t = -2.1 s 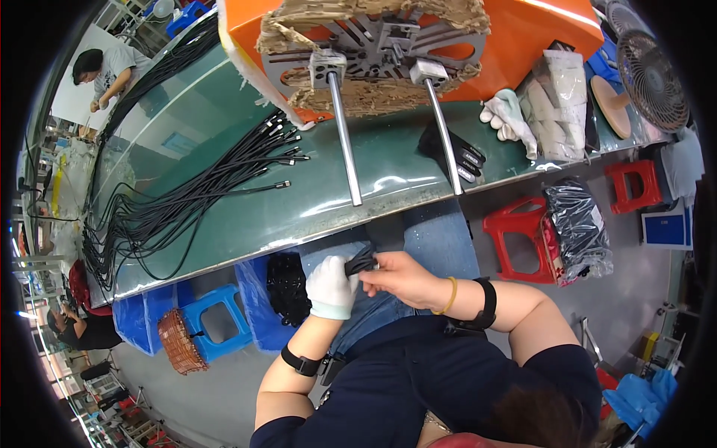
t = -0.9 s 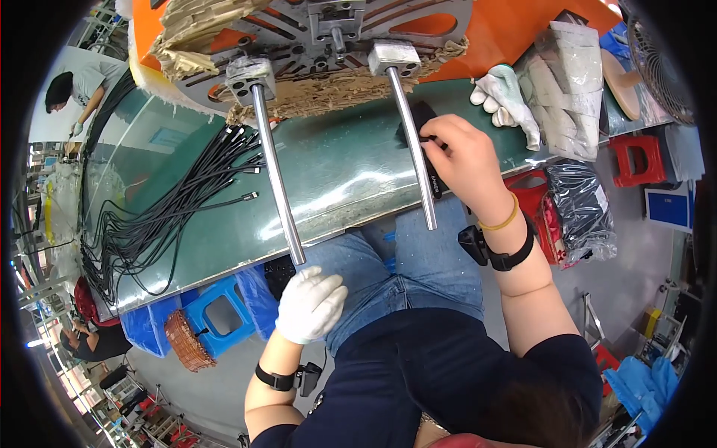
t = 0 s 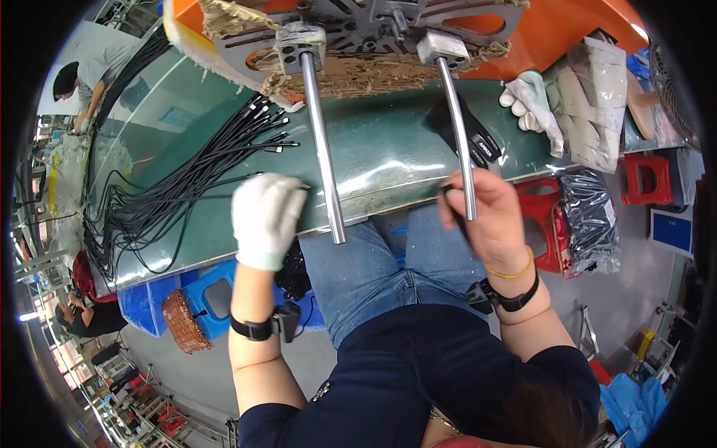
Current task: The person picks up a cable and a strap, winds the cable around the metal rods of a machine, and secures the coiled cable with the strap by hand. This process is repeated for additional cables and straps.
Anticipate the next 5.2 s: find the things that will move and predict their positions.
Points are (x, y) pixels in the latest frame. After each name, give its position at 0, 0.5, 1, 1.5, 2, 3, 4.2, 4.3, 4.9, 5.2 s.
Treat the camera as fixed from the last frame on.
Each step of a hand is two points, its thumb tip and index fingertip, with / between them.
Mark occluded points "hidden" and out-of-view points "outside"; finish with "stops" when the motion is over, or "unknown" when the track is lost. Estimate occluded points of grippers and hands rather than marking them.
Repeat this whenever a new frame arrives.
black cable: (202, 198) (234, 238) (233, 245) (196, 259) (294, 77) (381, 119) (416, 315) (421, 311) (384, 239) (390, 242)
black velcro strap: (458, 218) (425, 232) (427, 245) (452, 319) (368, 76) (403, 35) hidden hidden (400, 267) (414, 298)
left hand: (297, 193)/(293, 183) (410, 244)/(402, 240) (401, 256)/(394, 250) (400, 262)/(403, 223) (256, 111)/(249, 94) (347, 219)/(239, 176) (442, 338)/(449, 315) (441, 344)/(449, 326) (406, 275)/(396, 284) (401, 278)/(385, 293)
right hand: (451, 197)/(447, 183) (434, 240)/(428, 218) (437, 254)/(429, 234) (438, 298)/(420, 269) (452, 40)/(445, 23) (456, 168)/(436, 145) (409, 296)/(398, 287) (410, 296)/(399, 286) (420, 265)/(409, 253) (452, 327)/(432, 330)

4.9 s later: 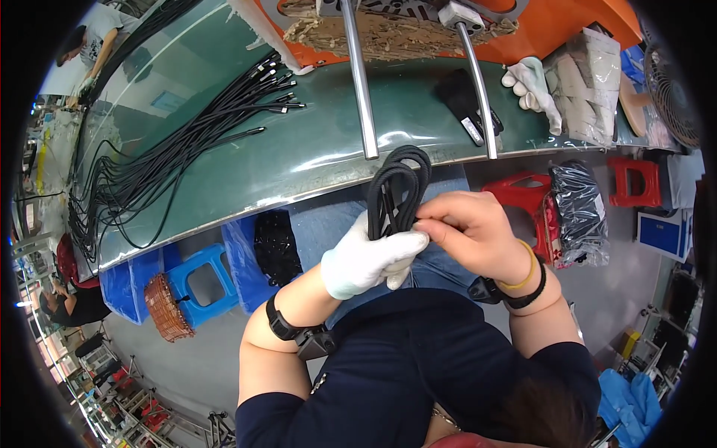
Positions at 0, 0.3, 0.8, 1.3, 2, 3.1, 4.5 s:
black cable: (397, 196) (401, 201) (423, 219) (372, 237) (313, 231) hidden hidden
black cable: (207, 146) (207, 146) (207, 146) (207, 146) (207, 146) (207, 146) (239, 184)
black velcro strap: (416, 221) (431, 253) (401, 233) (371, 238) (320, 249) hidden hidden
black velcro strap: hidden hidden hidden hidden hidden (473, 119) (430, 199)
left hand: (419, 233)/(407, 244) (413, 236)/(394, 255) (429, 276)/(416, 281) (368, 222)/(361, 219) (335, 268)/(333, 273) (462, 143)/(456, 106) (417, 218)/(411, 213)
right hand: (432, 225)/(421, 211) (466, 290)/(447, 290) (420, 232)/(419, 228) (376, 244)/(366, 239) (389, 234)/(377, 231) (466, 87)/(459, 77) (444, 211)/(438, 194)

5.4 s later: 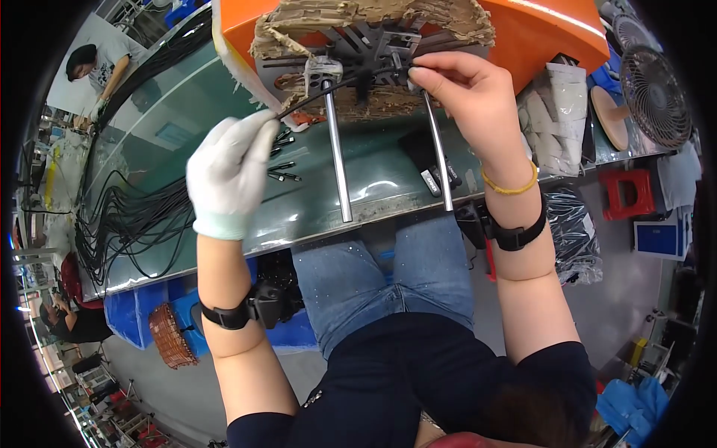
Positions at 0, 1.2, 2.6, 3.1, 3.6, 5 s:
black cable: (308, 99) (375, 146) (399, 283) (363, 241) (417, 302) hidden
black velcro strap: (364, 85) (358, 89) hidden (403, 266) (402, 297) hidden
left hand: (271, 130)/(270, 119) (407, 169)/(401, 136) (423, 322)/(420, 316) (386, 271)/(379, 280) (405, 304)/(398, 293) (357, 297)/(354, 282)
right hand: (421, 73)/(419, 62) (425, 183)/(416, 167) (381, 267)/(385, 260) (413, 279)/(400, 266) (414, 292)/(397, 289) (427, 139)/(421, 126)

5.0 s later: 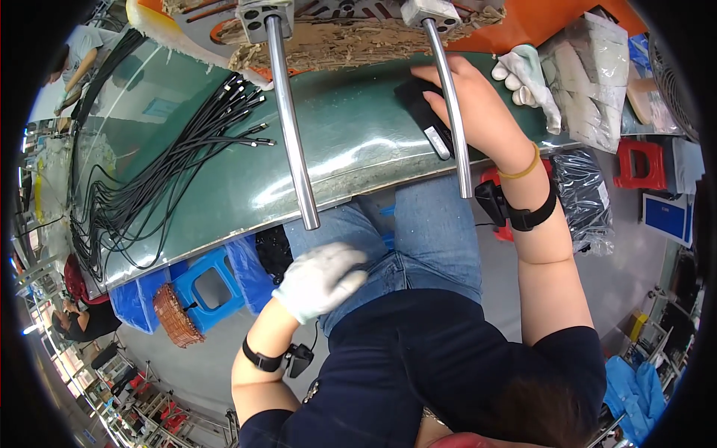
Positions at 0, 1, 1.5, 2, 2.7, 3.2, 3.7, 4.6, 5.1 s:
black cable: hidden hidden hidden (226, 200) (220, 222) (318, 16) (240, 65) (360, 102) (348, 69)
black velcro strap: hidden (525, 115) (471, 199) (427, 205) (385, 284) (353, 18) (352, 21) (351, 28) hidden
left hand: (355, 274)/(351, 256) (438, 149)/(446, 120) (250, 148)/(244, 135) (375, 237)/(374, 231) (395, 283)/(390, 257) (280, 47)/(274, 25) (177, 148)/(172, 131) (410, 179)/(351, 101) (352, 52)/(368, 21)
right hand: (436, 89)/(428, 73) (558, 114)/(559, 98) (463, 190)/(472, 161) (431, 213)/(426, 182) (413, 284)/(400, 274) (420, 3)/outside (535, 19)/(534, 3) (455, 142)/(434, 120) (433, 48)/(421, 35)

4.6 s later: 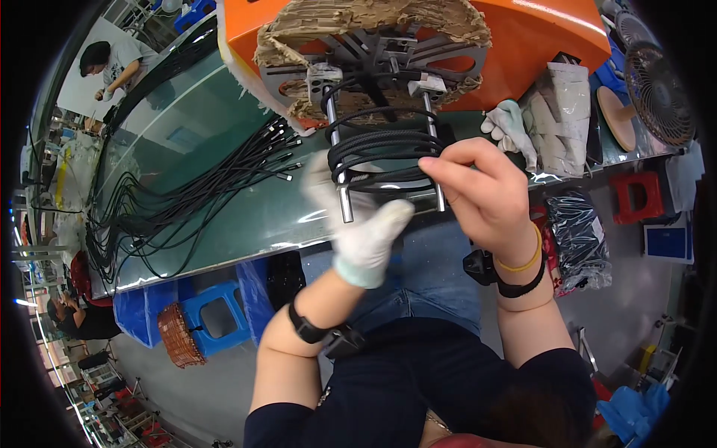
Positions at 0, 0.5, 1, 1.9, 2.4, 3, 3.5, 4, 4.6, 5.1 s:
black cable: (383, 148) (375, 126) (404, 280) (380, 238) (435, 301) (397, 249) (287, 303) hidden hidden hidden
black velcro strap: (381, 101) hidden hidden (418, 260) (420, 276) (399, 259) (287, 305) hidden hidden hidden
left hand: (413, 197)/(379, 147) (379, 114)/(389, 93) (426, 305)/(436, 284) (399, 272)/(391, 282) (417, 317)/(404, 302) (401, 278)/(392, 276) (297, 314)/(281, 302) (386, 265)/(394, 247) (437, 183)/(438, 156) (431, 179)/(434, 158)
right hand: (445, 177)/(430, 161) (431, 112)/(424, 103) (400, 300)/(394, 281) (431, 282)/(420, 266) (418, 294)/(409, 285) (408, 273)/(410, 267) (426, 254)/(413, 243) (449, 159)/(443, 148) (457, 157)/(455, 152) (510, 153)/(520, 151)

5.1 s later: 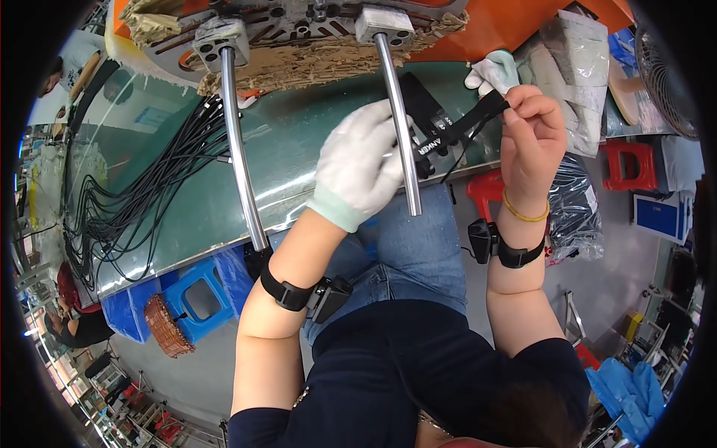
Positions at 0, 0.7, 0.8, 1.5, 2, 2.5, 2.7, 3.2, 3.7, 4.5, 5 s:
black cable: hidden hidden hidden hidden (187, 219) (208, 232) (196, 243) (251, 60) (215, 95) (318, 104) (305, 62)
black velcro strap: (468, 143) (483, 152) (490, 152) (417, 220) (401, 217) (373, 242) (344, 286) (290, 47) (310, 35) (344, 16) hidden
black velcro strap: (454, 131) (332, 174) (329, 175) (317, 165) (317, 165) (317, 165) (317, 165) (317, 165) (317, 165) (317, 165) hidden
left hand: (400, 148)/(403, 122) (329, 140)/(320, 138) (325, 140)/(317, 138) (216, 152)/(211, 140) (301, 224)/(300, 215) (361, 257)/(360, 251) (361, 295)/(357, 278) (258, 76)/(241, 44) (153, 167)/(146, 151) (328, 208)/(234, 150) (324, 47)/(337, 27)
right hand: (504, 117)/(517, 115) (505, 144)/(513, 145) (523, 145)/(530, 147) (433, 200)/(432, 170) (406, 207)/(400, 182) (386, 254)/(381, 234) (373, 293)/(363, 279) (389, 20)/(390, 1) (547, 64)/(549, 46) (412, 151)/(382, 127) (380, 30)/(373, 27)

